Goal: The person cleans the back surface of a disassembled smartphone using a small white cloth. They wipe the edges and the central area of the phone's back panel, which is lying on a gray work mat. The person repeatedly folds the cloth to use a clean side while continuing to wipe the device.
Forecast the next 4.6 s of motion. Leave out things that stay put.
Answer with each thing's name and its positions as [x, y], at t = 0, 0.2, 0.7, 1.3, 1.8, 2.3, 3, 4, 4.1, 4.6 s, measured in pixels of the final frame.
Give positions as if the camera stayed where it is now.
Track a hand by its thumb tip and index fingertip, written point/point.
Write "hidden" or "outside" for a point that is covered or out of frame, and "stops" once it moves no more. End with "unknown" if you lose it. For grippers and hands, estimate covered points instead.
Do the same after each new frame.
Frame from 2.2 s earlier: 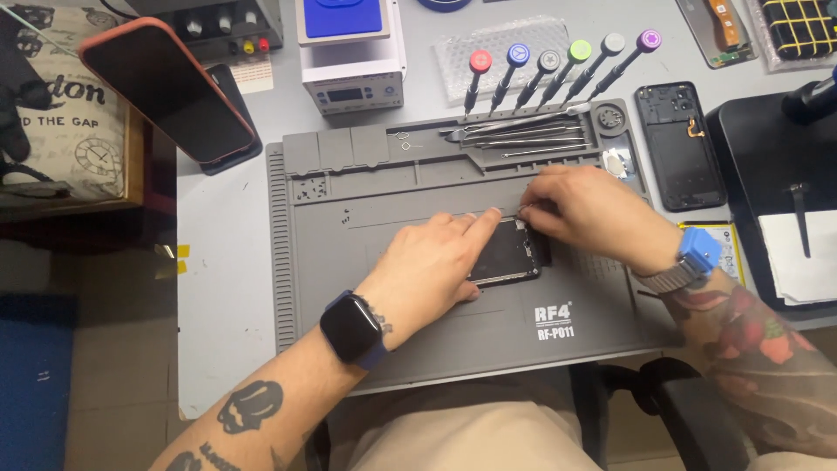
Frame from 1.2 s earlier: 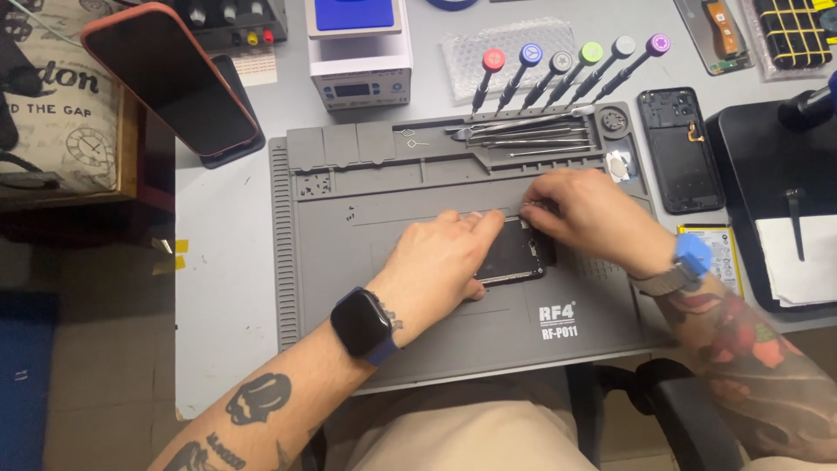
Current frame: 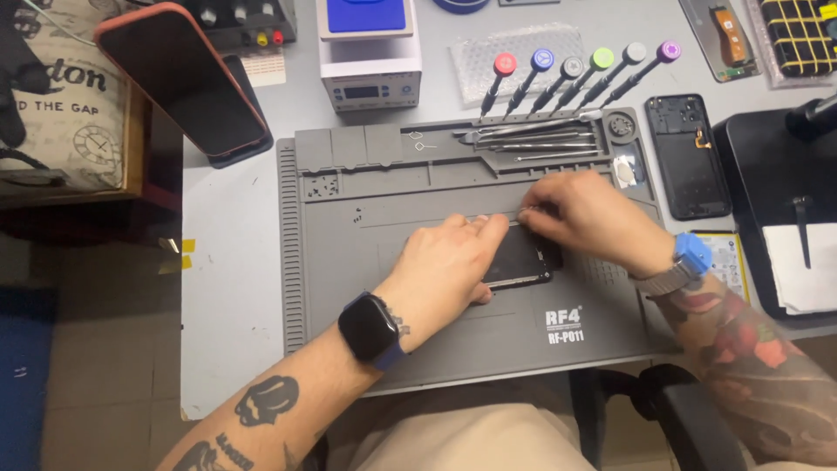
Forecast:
small white cloth: [522, 217] [524, 217] [522, 215] [521, 218] [509, 212] [511, 217] [526, 216] [524, 282] [517, 279] [511, 281]
left hand: [476, 301]/[493, 230] [476, 301]/[492, 230] [476, 300]/[492, 230] [475, 301]/[490, 232] [477, 300]/[491, 232] [476, 299]/[491, 229] [476, 300]/[490, 231] [530, 214]/[518, 207] [527, 209]/[522, 204] [529, 210]/[542, 198]
right hand: [527, 210]/[531, 211] [523, 213]/[527, 211] [524, 213]/[529, 209] [525, 211]/[531, 211] [513, 213]/[518, 212] [512, 214]/[518, 213] [525, 212]/[530, 212] [532, 280]/[529, 275] [525, 282]/[525, 279] [517, 281]/[525, 279]

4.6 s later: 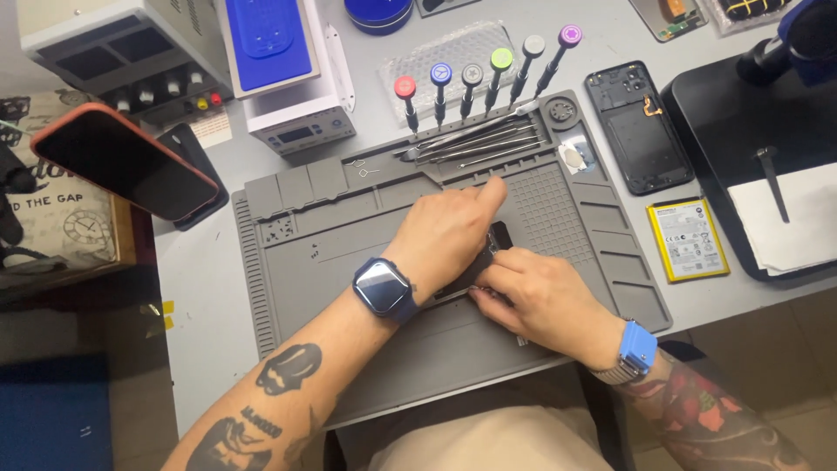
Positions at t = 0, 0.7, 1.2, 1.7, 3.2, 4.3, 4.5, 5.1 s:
disassembled black and silver phone frame: [460, 277] [444, 271] [454, 272] [445, 267] [417, 275] [417, 275] [440, 266] [429, 285]
small white cloth: [472, 290] [536, 260] [471, 283] [468, 278] [439, 284] [506, 283] [551, 234] [563, 263]
left hand: [475, 219]/[485, 205] [437, 233]/[412, 240] [479, 220]/[471, 221] [464, 197]/[454, 202] [425, 306]/[428, 268] [449, 316]/[433, 295] [447, 304]/[436, 254] [460, 297]/[462, 297]
right hand: [477, 290]/[486, 287] [542, 270]/[534, 246] [484, 285]/[477, 277] [479, 279]/[473, 272] [455, 282]/[454, 257] [505, 293]/[506, 288] [548, 246]/[550, 236] [577, 260]/[564, 257]

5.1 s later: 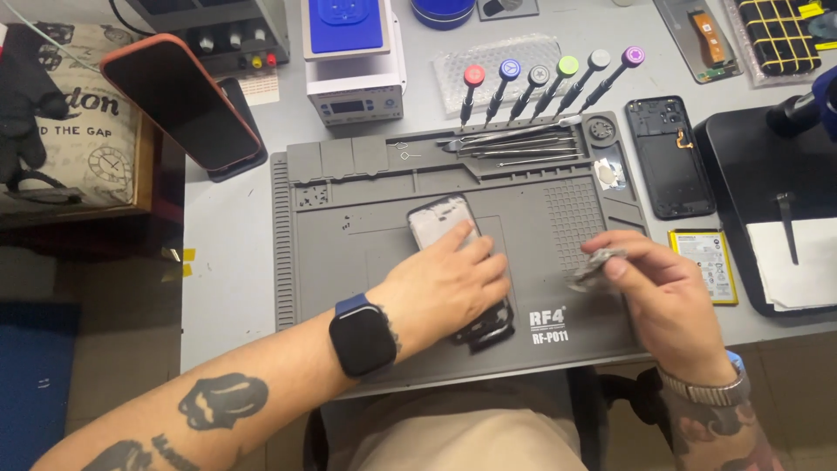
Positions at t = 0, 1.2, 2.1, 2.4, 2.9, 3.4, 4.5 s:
small white cloth: [595, 267] [523, 315] [510, 355] [520, 311] [482, 221] [481, 212] [480, 220]
left hand: [489, 286]/[489, 286] [497, 322]/[496, 319] [490, 338]/[485, 340] [501, 323]/[503, 322] [489, 350]/[478, 267] stops
right hand: [609, 265]/[596, 261] [499, 336]/[507, 318] [524, 363]/[527, 365] [523, 313]/[521, 316] [495, 236]/[480, 220] [501, 233]/[479, 215] [502, 239]/[480, 220]

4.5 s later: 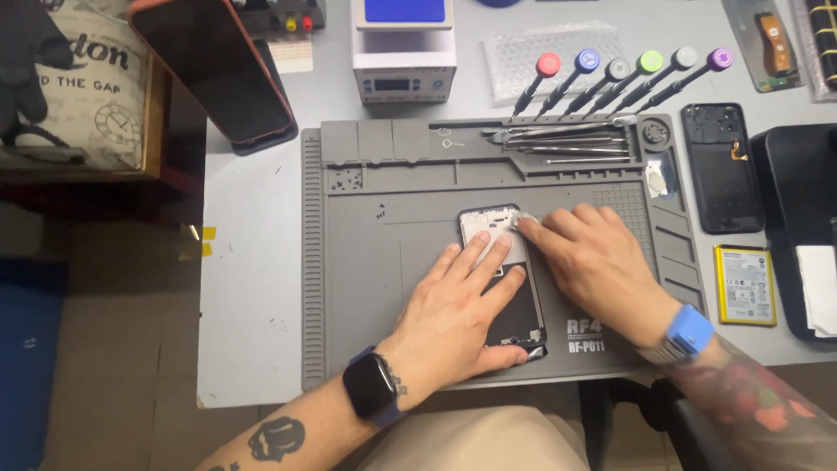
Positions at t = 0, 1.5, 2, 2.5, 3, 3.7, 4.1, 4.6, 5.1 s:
small white cloth: [521, 221] [540, 175] [555, 176] [570, 186] [549, 254] [531, 226] [573, 257] [581, 252] [588, 246]
left hand: [523, 356]/[518, 272] [526, 360]/[520, 273] [552, 274]/[477, 205] [520, 300]/[497, 203] [509, 308]/[507, 237] [509, 309]/[499, 248] [512, 308]/[499, 253] [486, 229]/[475, 225] [528, 302]/[512, 231]
right hand: [542, 243]/[520, 221] [558, 201]/[537, 179] [565, 196]/[553, 181] [585, 213]/[568, 192] [571, 285]/[548, 252] [558, 261]/[531, 236] [600, 281]/[576, 258] [603, 273]/[583, 253] [607, 269]/[589, 248]

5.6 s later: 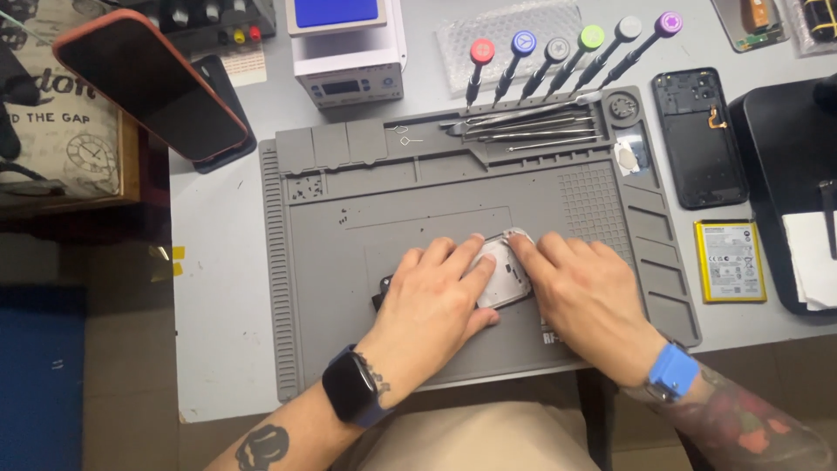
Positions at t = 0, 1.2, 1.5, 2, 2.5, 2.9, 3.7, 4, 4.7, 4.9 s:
small white cloth: [514, 235] [510, 230] [507, 216] [517, 233] [520, 228] [524, 228] [529, 250] [545, 277] [521, 240] [550, 281]
left hand: [487, 320]/[489, 265] [491, 318]/[482, 264] [488, 320]/[484, 265] [486, 323]/[482, 263] [486, 323]/[482, 264] [487, 323]/[481, 267] [488, 321]/[479, 275] stops
right hand: [540, 274]/[518, 251] [545, 277]/[513, 232] [543, 253]/[513, 221] [524, 244]/[523, 232] [510, 232]/[515, 225] [515, 236]/[526, 241] [523, 248]/[532, 251] [536, 273]/[545, 278] [522, 246]/[533, 254] [540, 282]/[549, 294]

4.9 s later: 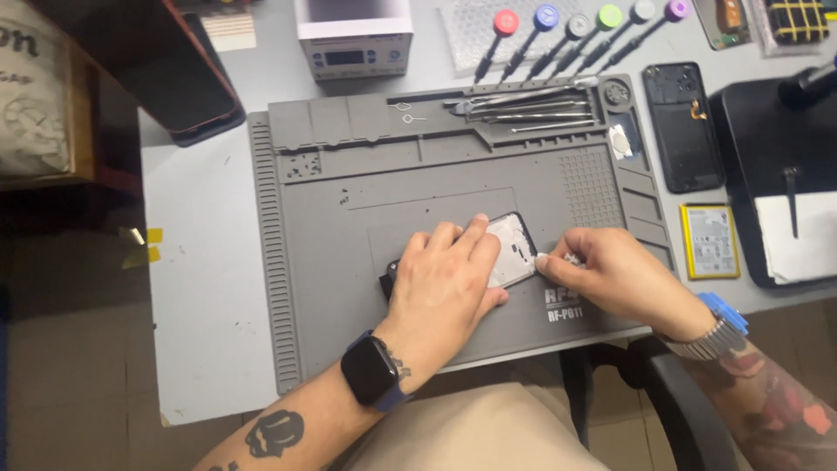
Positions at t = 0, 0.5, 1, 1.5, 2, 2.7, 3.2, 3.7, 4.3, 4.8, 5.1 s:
disassembled black and silver phone frame: [476, 260] [476, 263] [456, 263] [462, 268] [462, 268] [462, 268] [462, 268] [462, 268] [456, 263] stops
small white cloth: [555, 260] [529, 206] [560, 204] [521, 248] [527, 218] [491, 220] [510, 221] [523, 237] [531, 232] [514, 231] [493, 231]
left hand: [497, 302]/[488, 255] [495, 302]/[487, 258] [482, 310]/[486, 264] [512, 233]/[507, 242] [506, 223]/[518, 183] [465, 219]/[474, 210] [486, 222]/[500, 202] [507, 226]/[500, 213] [529, 374]/[511, 278] [496, 322]/[512, 273] [499, 325]/[512, 274]
right hand: [546, 262]/[553, 274] [517, 207]/[526, 213] [572, 219]/[570, 200] [530, 257]/[537, 257] [559, 226]/[566, 226] [527, 220]/[528, 221] [512, 238]/[511, 229] [541, 245]/[535, 252] [549, 241]/[537, 235] [548, 242]/[520, 230] [537, 253]/[501, 232]

